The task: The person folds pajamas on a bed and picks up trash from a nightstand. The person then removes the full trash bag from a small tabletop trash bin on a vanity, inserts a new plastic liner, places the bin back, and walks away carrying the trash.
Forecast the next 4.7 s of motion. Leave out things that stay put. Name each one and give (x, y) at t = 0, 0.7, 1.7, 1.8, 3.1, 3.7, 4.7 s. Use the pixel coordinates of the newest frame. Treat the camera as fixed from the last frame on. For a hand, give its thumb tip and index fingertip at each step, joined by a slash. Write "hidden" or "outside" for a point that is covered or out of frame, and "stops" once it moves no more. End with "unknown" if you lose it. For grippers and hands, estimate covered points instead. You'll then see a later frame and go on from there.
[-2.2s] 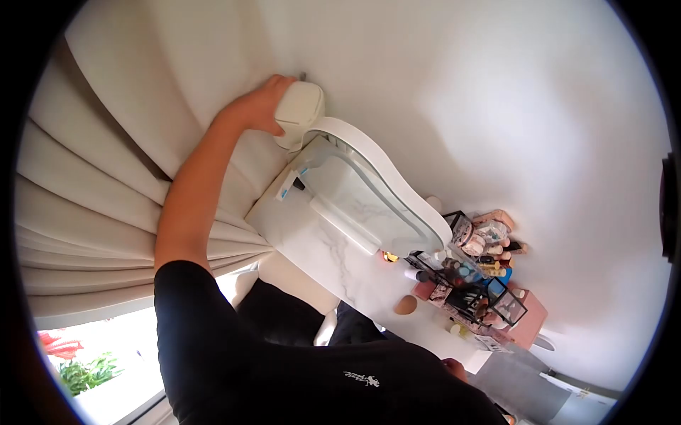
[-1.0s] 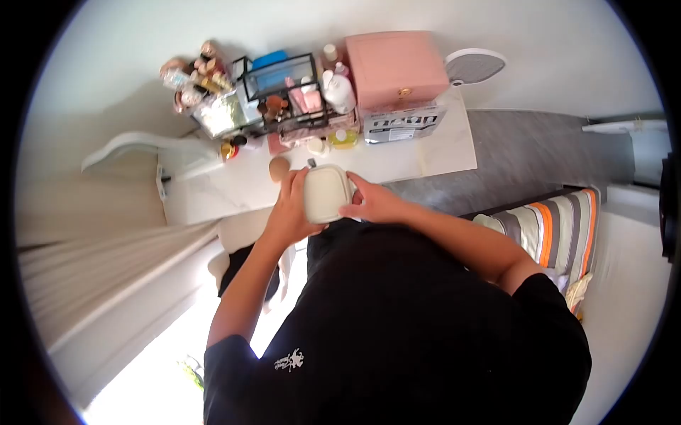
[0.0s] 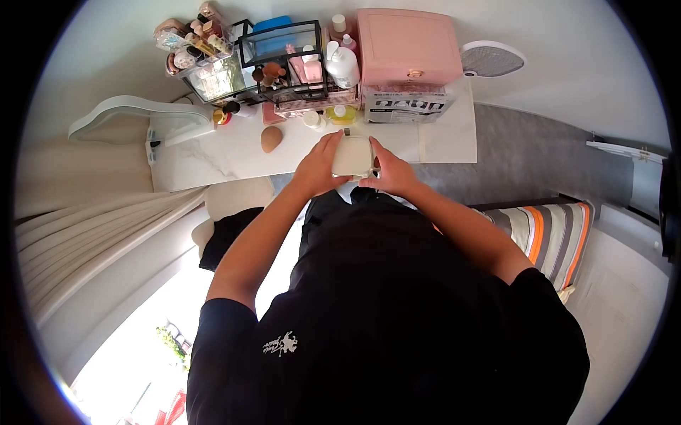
small cream trash bin with flip lid: (352, 156) (347, 156) (348, 153) (348, 153) (365, 149) (352, 162) (348, 189)
clear plastic trash bag with tissues: hidden (348, 165) (348, 162) (348, 163) (397, 136) (384, 161) (415, 189)
left hand: (345, 173)/(341, 130) (334, 155)/(320, 150) (339, 146)/(334, 124) (340, 145)/(339, 123) (321, 147)/(342, 145) (314, 148)/(351, 145) (301, 231)/(320, 180)
right hand: (363, 179)/(375, 136) (366, 149)/(374, 137) (369, 143)/(366, 129) (369, 140)/(365, 128) (412, 111)/(406, 103) (408, 128)/(403, 121) (406, 214)/(409, 154)

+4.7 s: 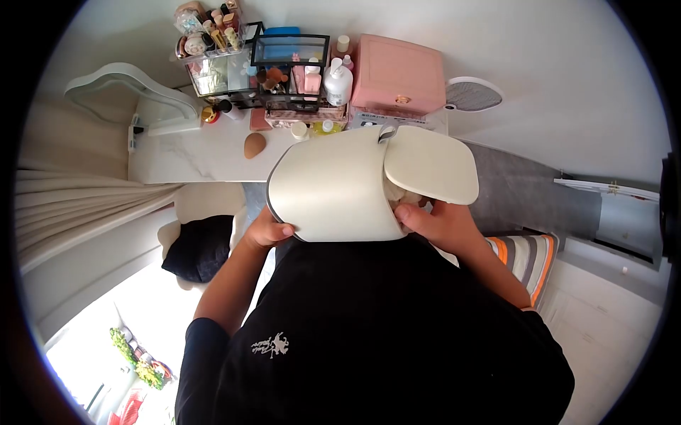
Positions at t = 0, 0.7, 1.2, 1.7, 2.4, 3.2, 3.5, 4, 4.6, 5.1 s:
small cream trash bin with flip lid: (340, 189) (340, 169) (337, 169) (333, 171) (342, 172) (336, 154) (334, 164) (335, 174) (345, 191) (348, 192)
clear plastic trash bag with tissues: (402, 194) (389, 150) (395, 154) (388, 160) (378, 168) (383, 134) (390, 153) (396, 166) (402, 195) (402, 136)
left hand: (287, 228)/(307, 184) (290, 205)/(311, 172) (291, 210)/(309, 172) (286, 203)/(314, 172) (295, 193)/(329, 158) (291, 189)/(316, 147) (288, 201)/(311, 158) (290, 210)/(311, 165) (298, 228)/(312, 178) (302, 224)/(313, 178)
right hand: (400, 208)/(401, 161) (399, 167)/(399, 127) (395, 173)/(399, 118) (405, 167)/(398, 121) (401, 163)/(387, 149) (401, 161)/(406, 125) (402, 177)/(404, 132) (406, 188)/(410, 129) (410, 213)/(405, 168) (415, 209)/(410, 163)

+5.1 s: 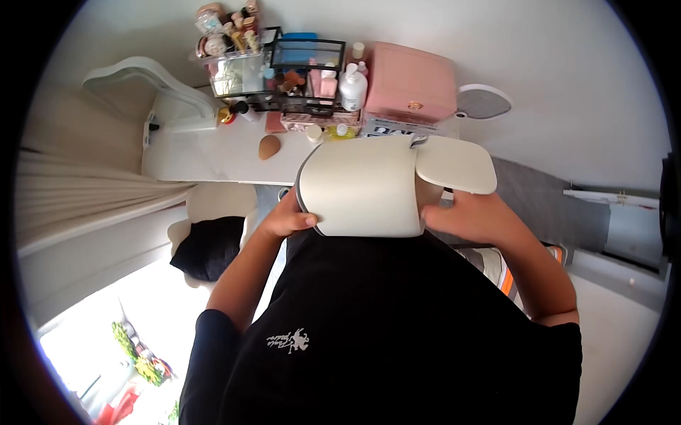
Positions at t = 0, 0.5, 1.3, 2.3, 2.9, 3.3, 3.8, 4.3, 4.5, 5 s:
small cream trash bin with flip lid: (362, 188) (369, 115) (408, 203) (398, 186) (408, 184) (396, 216) (385, 216) (380, 216) (389, 219) (379, 208)
clear plastic trash bag with tissues: (414, 134) (409, 64) hidden hidden hidden hidden hidden hidden hidden hidden
left hand: (315, 219)/(327, 177) (296, 125)/(365, 116) (347, 248)/(354, 145) (320, 212)/(352, 178) (315, 206)/(357, 153) (307, 216)/(356, 143) (292, 201)/(343, 155) (292, 205)/(338, 152) (300, 199)/(349, 147) (279, 200)/(327, 162)
right hand: (426, 204)/(422, 160) (425, 69)/(421, 42) (484, 187)/(465, 176) (490, 224)/(468, 130) (506, 161)/(487, 137) (481, 209)/(468, 217) (481, 199)/(457, 208) (478, 197)/(475, 209) (488, 191)/(494, 211) (470, 191)/(466, 195)

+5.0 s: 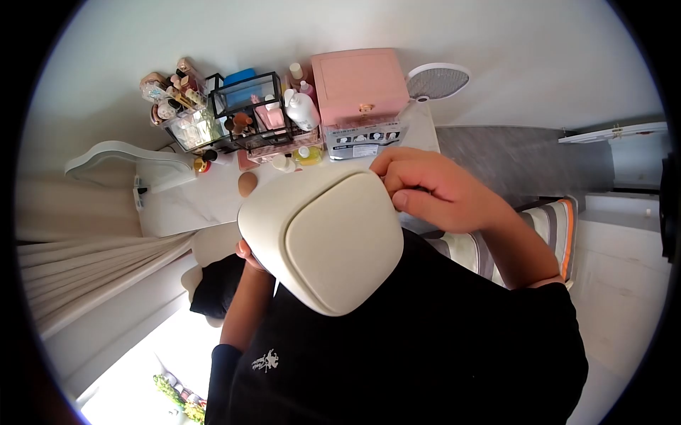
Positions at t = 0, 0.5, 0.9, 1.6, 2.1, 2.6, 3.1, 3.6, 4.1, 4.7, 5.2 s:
small cream trash bin with flip lid: (321, 234) (320, 225) (316, 231) (323, 243) (306, 236) (304, 245) (313, 210) (302, 213) (299, 226) (308, 220) (310, 204)
clear plastic trash bag with tissues: hidden hidden hidden hidden hidden hidden (341, 200) (333, 199) (341, 216) (351, 211) (346, 178)
left hand: (242, 244)/(278, 196) (239, 248)/(275, 202) (254, 254)/(291, 211) (263, 282)/(283, 196) (242, 249)/(279, 209) (246, 252)/(282, 196) (252, 220)/(288, 186) (254, 217)/(289, 187) (256, 223)/(290, 192) (266, 216)/(302, 191) (261, 212)/(299, 187)
right hand: (401, 198)/(400, 203) (402, 200)/(398, 193) (375, 276)/(338, 166) (381, 283)/(350, 177) (366, 297)/(323, 175) (336, 293)/(298, 199) (348, 323)/(290, 151) (368, 211)/(316, 168) (374, 207)/(298, 164) (378, 215)/(310, 158) (373, 190)/(322, 139)

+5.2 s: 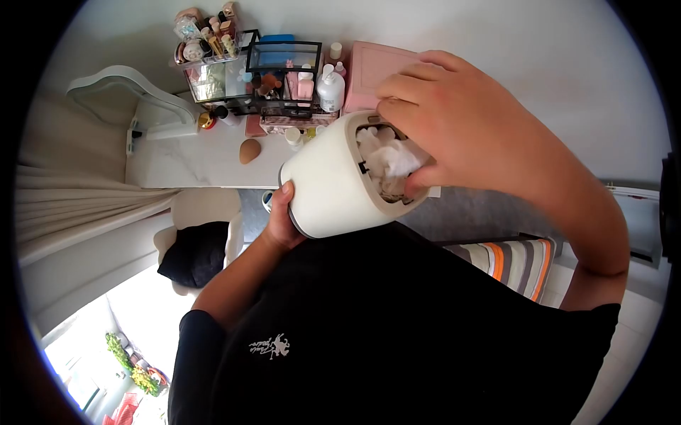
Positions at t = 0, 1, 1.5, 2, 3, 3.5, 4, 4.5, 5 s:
small cream trash bin with flip lid: (346, 178) (338, 182) (337, 188) (355, 197) (335, 173) (341, 171) (342, 167) (345, 164) (346, 156)
clear plastic trash bag with tissues: (389, 161) (386, 168) (387, 172) (402, 191) (335, 179) (340, 174) (341, 161) stops
left hand: (286, 176)/(323, 162) (287, 182)/(324, 168) (275, 181)/(318, 167) (285, 178)/(327, 167) (320, 186)/(310, 167) (324, 174)/(317, 169) (324, 167)/(317, 164) (326, 162)/(319, 157) (327, 154)/(315, 145)
right hand: (421, 176)/(390, 114) (421, 183)/(390, 125) (422, 184)/(390, 127) (418, 144)/(388, 136) (346, 170)/(352, 146) (355, 171)/(353, 161) (355, 167)/(352, 162) (355, 163)/(355, 156) (370, 140)/(367, 147)

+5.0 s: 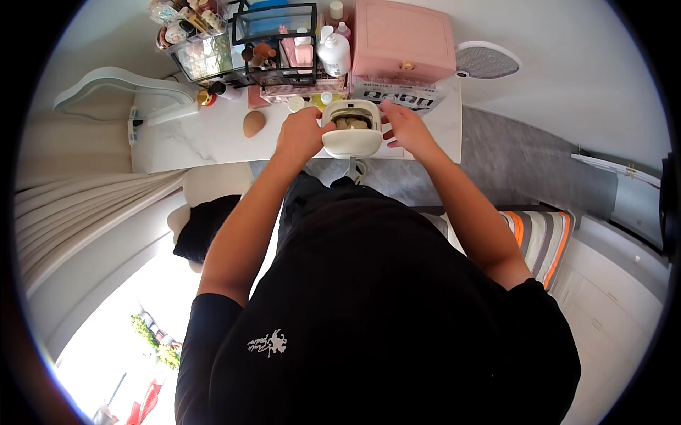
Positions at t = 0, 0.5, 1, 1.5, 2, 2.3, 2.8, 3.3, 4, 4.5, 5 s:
small cream trash bin with flip lid: (352, 129) (336, 113) (184, 158) (199, 135) (197, 133) (197, 133) (197, 133) (197, 133) (197, 133) (197, 133) (193, 142)
clear plastic trash bag with tissues: (351, 124) (351, 124) (351, 124) (339, 132) (345, 133) (351, 132) (358, 135) (354, 134) (373, 114) (407, 140) (393, 157)
left hand: (333, 124)/(320, 115) (300, 111)/(292, 103) (169, 165)/(171, 166) (187, 141)/(189, 146) (309, 139)/(313, 142) (336, 127)/(331, 130) (354, 113)/(348, 112) (336, 156)/(333, 107) (344, 160)/(330, 114) (235, 132)/(206, 118) (176, 146)/(170, 142)
right hand: (381, 108)/(378, 114) (374, 145)/(377, 132) (370, 141)/(374, 129) (370, 133)/(375, 125) (374, 131)/(375, 131) (371, 127)/(374, 125) (363, 123)/(357, 102) (362, 115)/(359, 116) (427, 103)/(425, 105) (445, 128)/(442, 122) (422, 134)/(417, 143)

